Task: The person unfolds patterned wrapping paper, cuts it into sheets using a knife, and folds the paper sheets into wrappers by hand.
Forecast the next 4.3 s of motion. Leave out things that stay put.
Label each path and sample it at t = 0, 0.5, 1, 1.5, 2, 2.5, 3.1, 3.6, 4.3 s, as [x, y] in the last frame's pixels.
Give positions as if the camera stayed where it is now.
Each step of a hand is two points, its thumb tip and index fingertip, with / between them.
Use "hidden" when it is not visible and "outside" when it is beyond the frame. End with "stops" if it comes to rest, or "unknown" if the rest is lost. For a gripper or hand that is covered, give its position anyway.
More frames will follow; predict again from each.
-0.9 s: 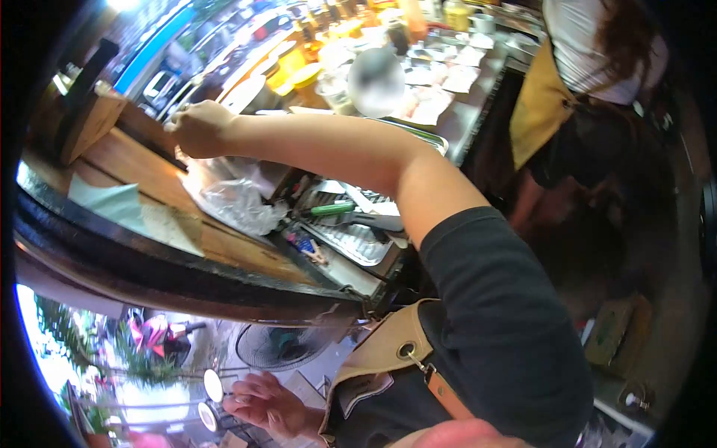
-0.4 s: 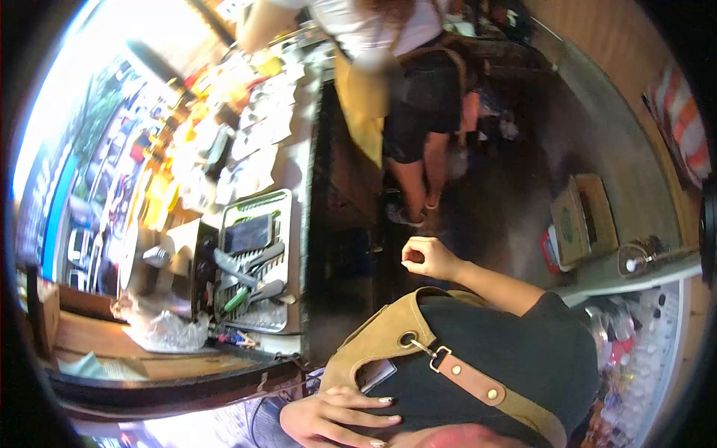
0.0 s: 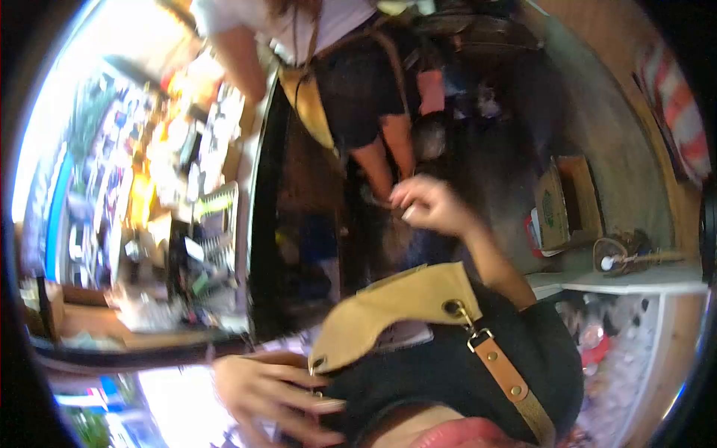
left hand: [281, 446]/[297, 442] outside outside [170, 414]/[170, 411] [169, 327]/[171, 325] stops
right hand: [411, 216]/[405, 206] [598, 310]/[595, 304] [520, 261]/[496, 254] [351, 186]/[350, 193] [406, 209]/[406, 217] [408, 197]/[408, 205] [413, 190]/[415, 198] stops

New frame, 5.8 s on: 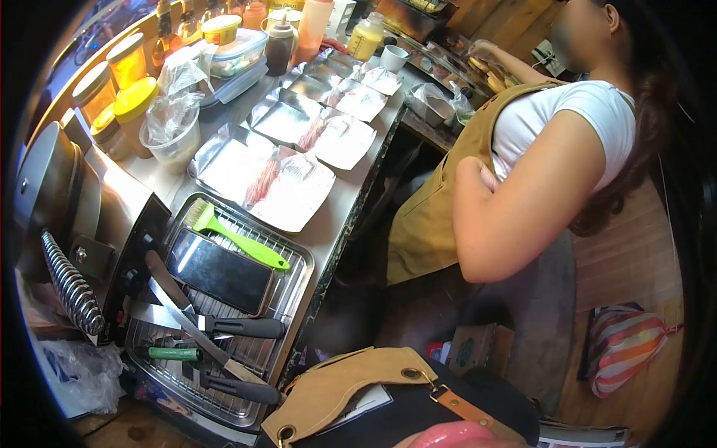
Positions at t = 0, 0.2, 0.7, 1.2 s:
right hand: [444, 265]/[447, 263] [449, 252]/[452, 249] [392, 260]/[395, 254] [368, 352]/[369, 348]

